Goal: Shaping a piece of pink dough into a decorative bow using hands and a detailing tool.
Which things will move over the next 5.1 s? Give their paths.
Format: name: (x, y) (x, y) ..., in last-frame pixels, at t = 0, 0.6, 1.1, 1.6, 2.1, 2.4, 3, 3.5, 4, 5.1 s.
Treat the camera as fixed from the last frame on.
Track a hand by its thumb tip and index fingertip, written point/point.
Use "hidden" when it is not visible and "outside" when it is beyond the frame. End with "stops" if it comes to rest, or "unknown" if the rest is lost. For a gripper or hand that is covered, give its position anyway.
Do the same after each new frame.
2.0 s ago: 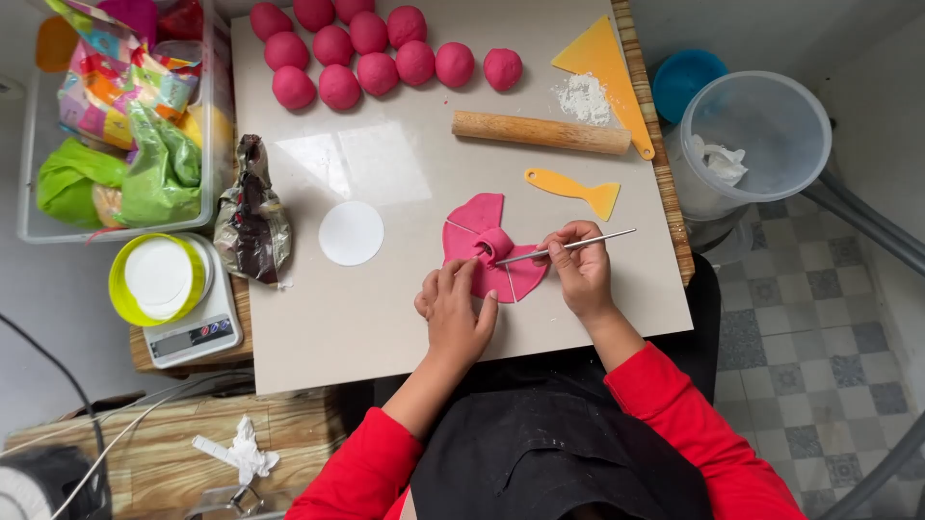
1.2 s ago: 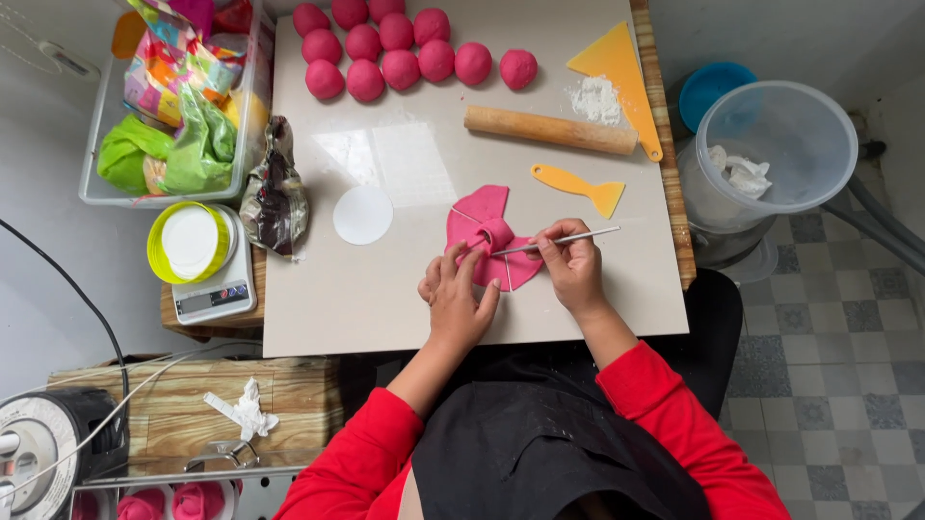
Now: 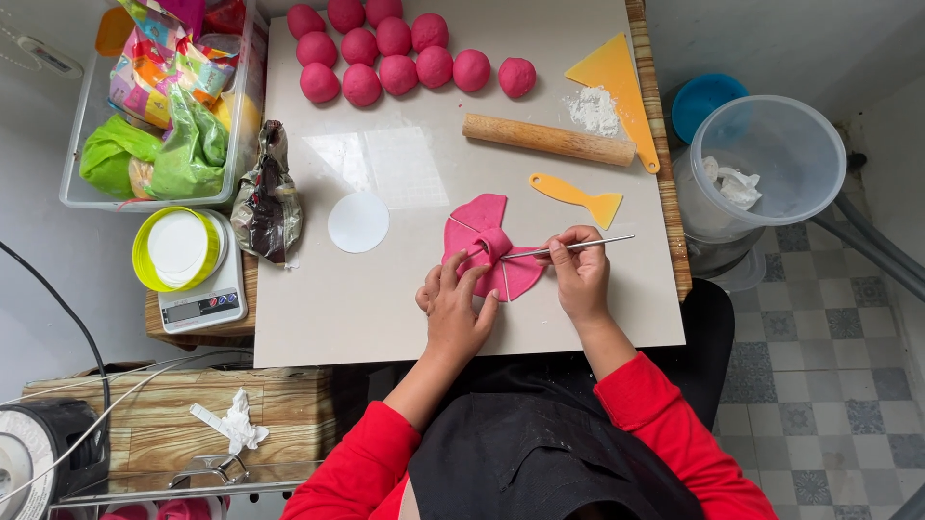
thin metal detailing stick: (568, 247) (582, 243) (580, 245) (558, 253) (552, 255) (595, 234) (546, 195) (553, 204) stops
left hand: (494, 295)/(488, 269) (494, 295)/(487, 268) (494, 296)/(488, 270) (492, 297)/(483, 265) (490, 295)/(480, 269) (481, 288)/(462, 255) (427, 243)/(418, 219) (417, 233)/(414, 218) (420, 241)/(423, 229) (472, 260)/(465, 243)
right hand: (558, 241)/(564, 239) (576, 235)/(581, 236) (570, 237)/(575, 236) (540, 249)/(549, 246) (535, 251)/(542, 251) (578, 236)/(576, 215) (544, 197)/(534, 183) (499, 289)/(507, 281) (487, 287)/(496, 288) (491, 255)/(497, 254)

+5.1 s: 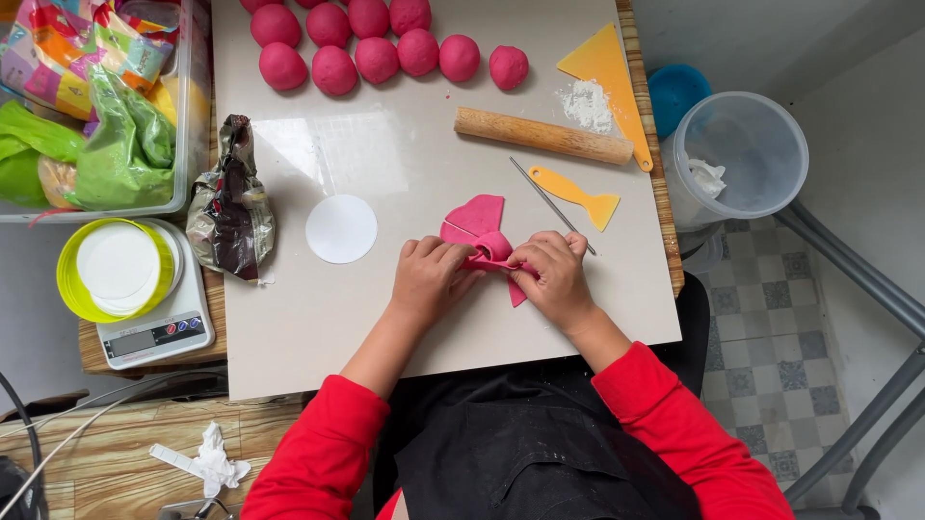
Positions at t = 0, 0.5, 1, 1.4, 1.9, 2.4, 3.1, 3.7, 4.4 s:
left hand: (478, 269)/(472, 252) (462, 246)/(462, 242) (461, 239)/(461, 235) (455, 234)/(459, 230) (466, 228)/(473, 224) (463, 232)/(471, 226) (465, 227)/(467, 224) (472, 242)/(462, 238) (474, 236)/(468, 236)
right hand: (502, 264)/(510, 264) (509, 240)/(511, 246) (506, 235)/(508, 245) (504, 237)/(508, 247) (504, 238)/(508, 246) (506, 239)/(509, 245) (510, 230)/(512, 237) (518, 234)/(509, 237) (506, 241)/(508, 245)

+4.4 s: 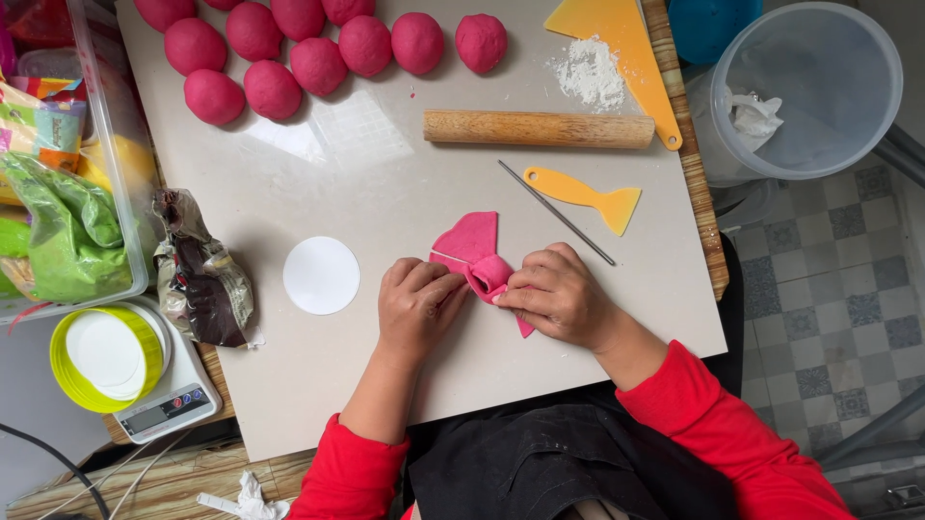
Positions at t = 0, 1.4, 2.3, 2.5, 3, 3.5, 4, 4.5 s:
flat pink dough piece with cut petals: (490, 273) (491, 272) (497, 282) (498, 287) (502, 299) stops
thin metal detailing stick: (556, 212) (556, 212) (553, 219) (559, 220) (608, 275) (580, 316) (579, 322) (574, 331)
left hand: (465, 281)/(459, 283) (476, 294)/(473, 270) (477, 297)/(476, 278) (477, 303)/(475, 284) (496, 320)/(478, 290) stops
right hand: (499, 300)/(502, 304) (504, 285)/(512, 282) (574, 236)/(594, 239) (583, 244)/(591, 243) (565, 307)/(572, 302) (537, 326)/(547, 333) (542, 333)/(550, 342) (539, 333)/(544, 346)

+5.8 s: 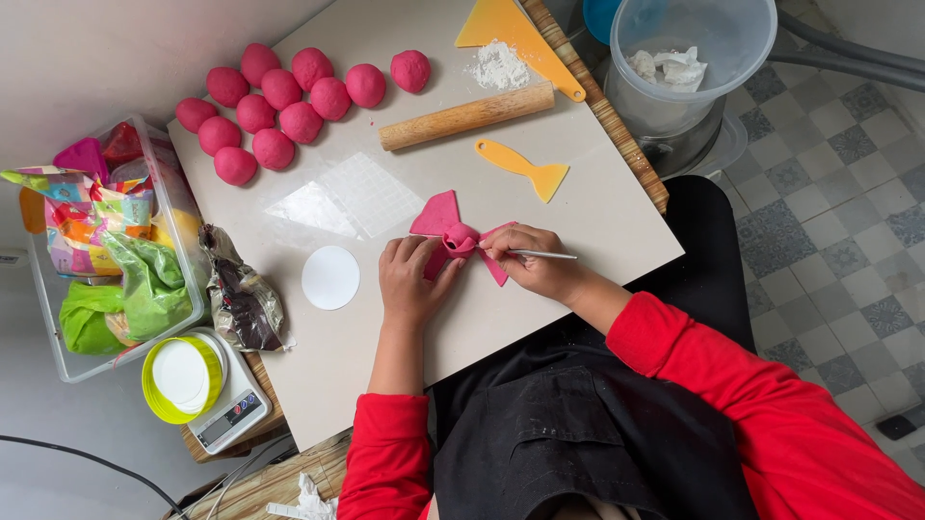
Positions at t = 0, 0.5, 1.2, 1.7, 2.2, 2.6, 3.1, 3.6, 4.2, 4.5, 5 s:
flat pink dough piece with cut petals: (460, 238) (459, 239) (461, 241) (455, 243) (432, 240) (420, 235) (409, 238) (407, 239) (412, 234) (417, 232) (418, 228)
thin metal detailing stick: (528, 253) (530, 257) (532, 261) (557, 207) (434, 170) (419, 189) (407, 218) (409, 219) (422, 200) (422, 198) (437, 186)
left hand: (462, 256)/(442, 241) (462, 258)/(442, 242) (446, 259)/(443, 245) (419, 252)/(424, 240) (400, 245)/(405, 238) (390, 243)/(397, 236) (385, 241)/(392, 235) (383, 241)/(390, 236) (385, 240)/(392, 235) (392, 241)/(399, 236) (406, 245)/(410, 237)
right hand: (486, 252)/(491, 259) (486, 252)/(492, 260) (492, 258)/(497, 266) (532, 216)/(540, 210) (422, 195)/(433, 200) (406, 217)/(421, 221) (394, 242)/(407, 240) (393, 240)/(406, 238) (403, 221)/(415, 222) (404, 220)/(417, 219) (416, 208)/(429, 209)

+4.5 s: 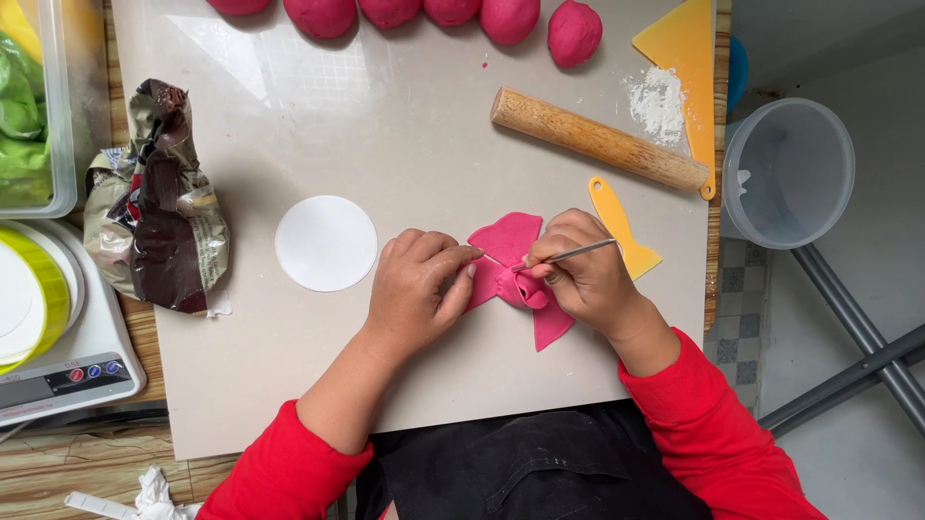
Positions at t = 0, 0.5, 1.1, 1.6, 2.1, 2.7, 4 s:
flat pink dough piece with cut petals: (522, 282) (526, 278) (530, 276) (535, 275) (540, 275) (543, 277) (565, 280)
thin metal detailing stick: (565, 254) (596, 254) (625, 278) (632, 281) (645, 284) (645, 274) (651, 339)
left hand: (471, 266)/(475, 257) (492, 284)/(493, 270) (499, 300)/(499, 288) (517, 294)/(507, 281) (520, 296)/(510, 282) (521, 305)/(514, 270) (530, 302)/(527, 250)
right hand: (533, 273)/(530, 266) (561, 271)/(554, 263) (583, 293)/(570, 280) (590, 293)/(576, 285) (601, 296)/(585, 283) (602, 279)/(588, 266) (612, 326)/(617, 323)

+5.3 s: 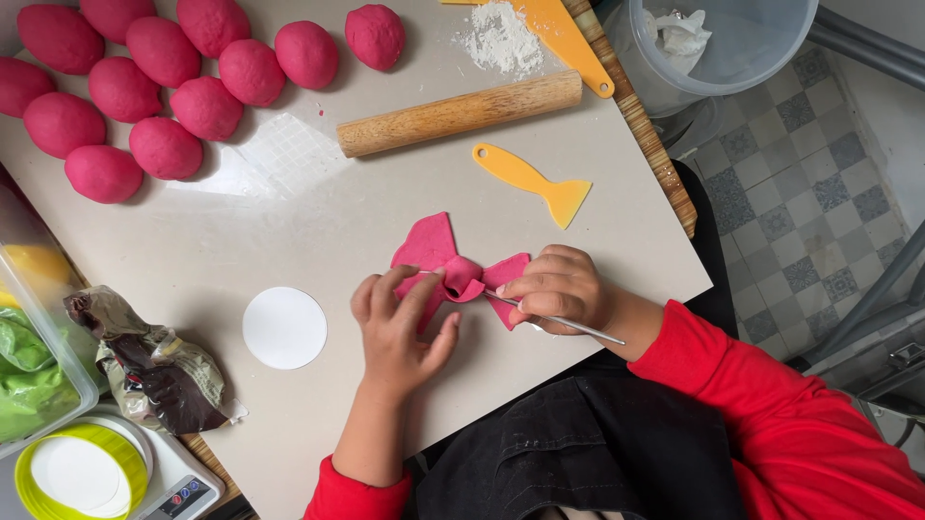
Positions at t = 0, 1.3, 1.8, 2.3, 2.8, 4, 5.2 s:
thin metal detailing stick: (555, 318) (565, 316) (559, 320) (631, 259) (534, 246) (536, 268) (522, 216)
left hand: (458, 316)/(440, 273) (474, 310)/(461, 274) (469, 299)/(466, 268) (458, 317)/(415, 272) (335, 333)/(311, 301) (367, 329)/(350, 314) (351, 319)/(334, 298)
right hand: (507, 321)/(521, 308) (519, 317)/(532, 306) (510, 319)/(526, 309) (603, 274)/(586, 257) (539, 264)/(538, 235) (551, 276)/(551, 269) (539, 225)/(548, 220)

